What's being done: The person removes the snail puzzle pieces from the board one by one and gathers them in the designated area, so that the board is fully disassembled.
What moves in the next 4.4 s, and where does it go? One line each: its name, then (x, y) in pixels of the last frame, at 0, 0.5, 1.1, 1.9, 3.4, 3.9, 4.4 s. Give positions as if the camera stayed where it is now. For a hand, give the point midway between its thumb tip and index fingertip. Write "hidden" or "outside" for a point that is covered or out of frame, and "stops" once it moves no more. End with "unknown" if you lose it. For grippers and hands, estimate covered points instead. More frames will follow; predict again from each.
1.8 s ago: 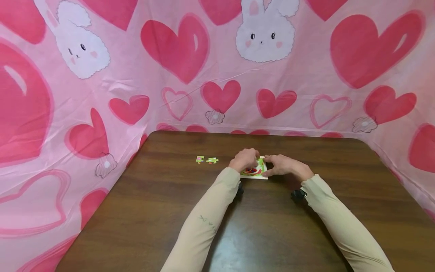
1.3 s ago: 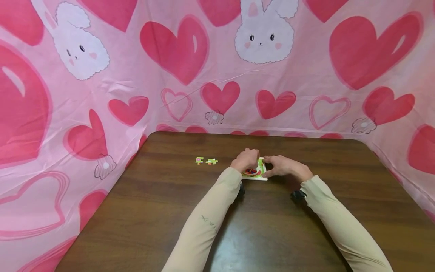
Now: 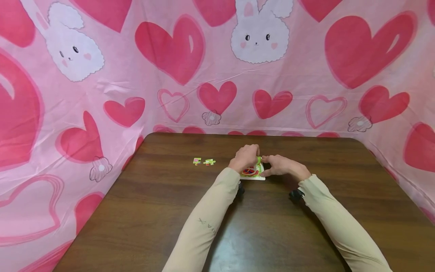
light green corner puzzle piece: (258, 160) (249, 158) (239, 157) (227, 159) (223, 161) hidden hidden
left hand: (258, 158) (248, 154) (238, 153) (225, 155) (223, 158) (234, 159) (240, 166)

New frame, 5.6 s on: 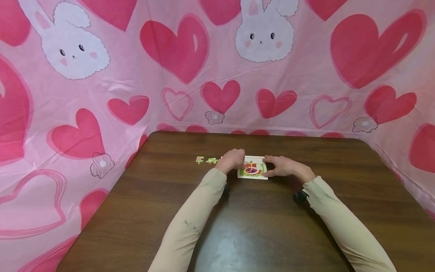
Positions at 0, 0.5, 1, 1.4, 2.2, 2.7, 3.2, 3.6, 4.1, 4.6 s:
green and red edge puzzle piece: (245, 165) (246, 166) (247, 166) (247, 164) (241, 162) (231, 165) (221, 167) (213, 165) (202, 168) (198, 169)
left hand: (244, 165) (245, 166) (244, 168) (246, 169) (240, 165) (230, 167) (220, 168) (213, 166) (202, 166) (196, 168)

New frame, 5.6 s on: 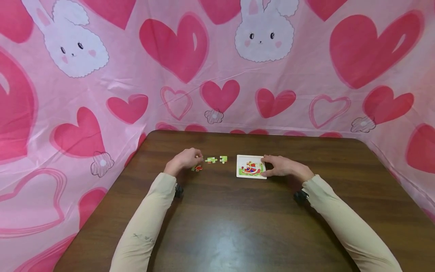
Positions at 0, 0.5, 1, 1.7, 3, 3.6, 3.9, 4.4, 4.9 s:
left hand: (202, 161) (214, 159) (225, 159) (246, 161) (253, 166) stops

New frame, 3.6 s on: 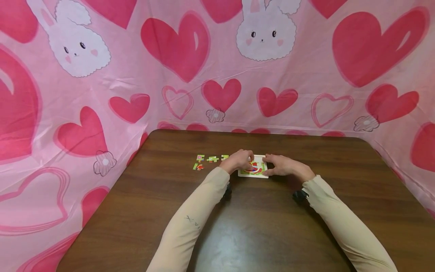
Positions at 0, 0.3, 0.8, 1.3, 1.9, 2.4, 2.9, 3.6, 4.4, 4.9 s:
multicolored snail shell puzzle piece: (254, 164) (254, 164) (254, 162) (254, 162) (253, 160) (245, 160) (235, 162) (223, 162) (211, 166) (210, 168)
left hand: (254, 165) (254, 165) (255, 163) (255, 162) (253, 158) (247, 159) (235, 159) (223, 157) (210, 161) (207, 165)

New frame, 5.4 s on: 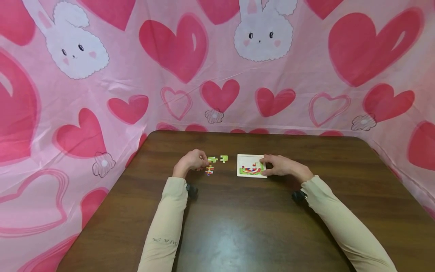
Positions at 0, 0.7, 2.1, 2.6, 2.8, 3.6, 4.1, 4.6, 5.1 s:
left hand: (207, 165) (224, 158) (255, 162) (258, 167) (258, 167) (258, 167) (258, 165) (257, 164) (254, 162)

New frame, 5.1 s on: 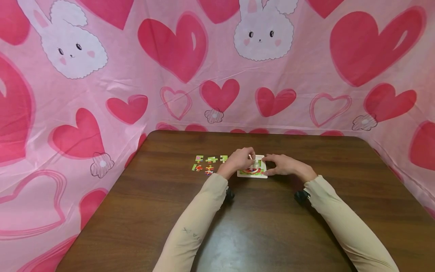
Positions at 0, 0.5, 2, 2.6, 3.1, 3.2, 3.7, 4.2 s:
green and white edge puzzle piece: (254, 162) (244, 163) (223, 169) stops
left hand: (254, 162) (241, 161) (219, 166) (228, 163) (239, 163) (241, 164) (245, 170) (246, 172)

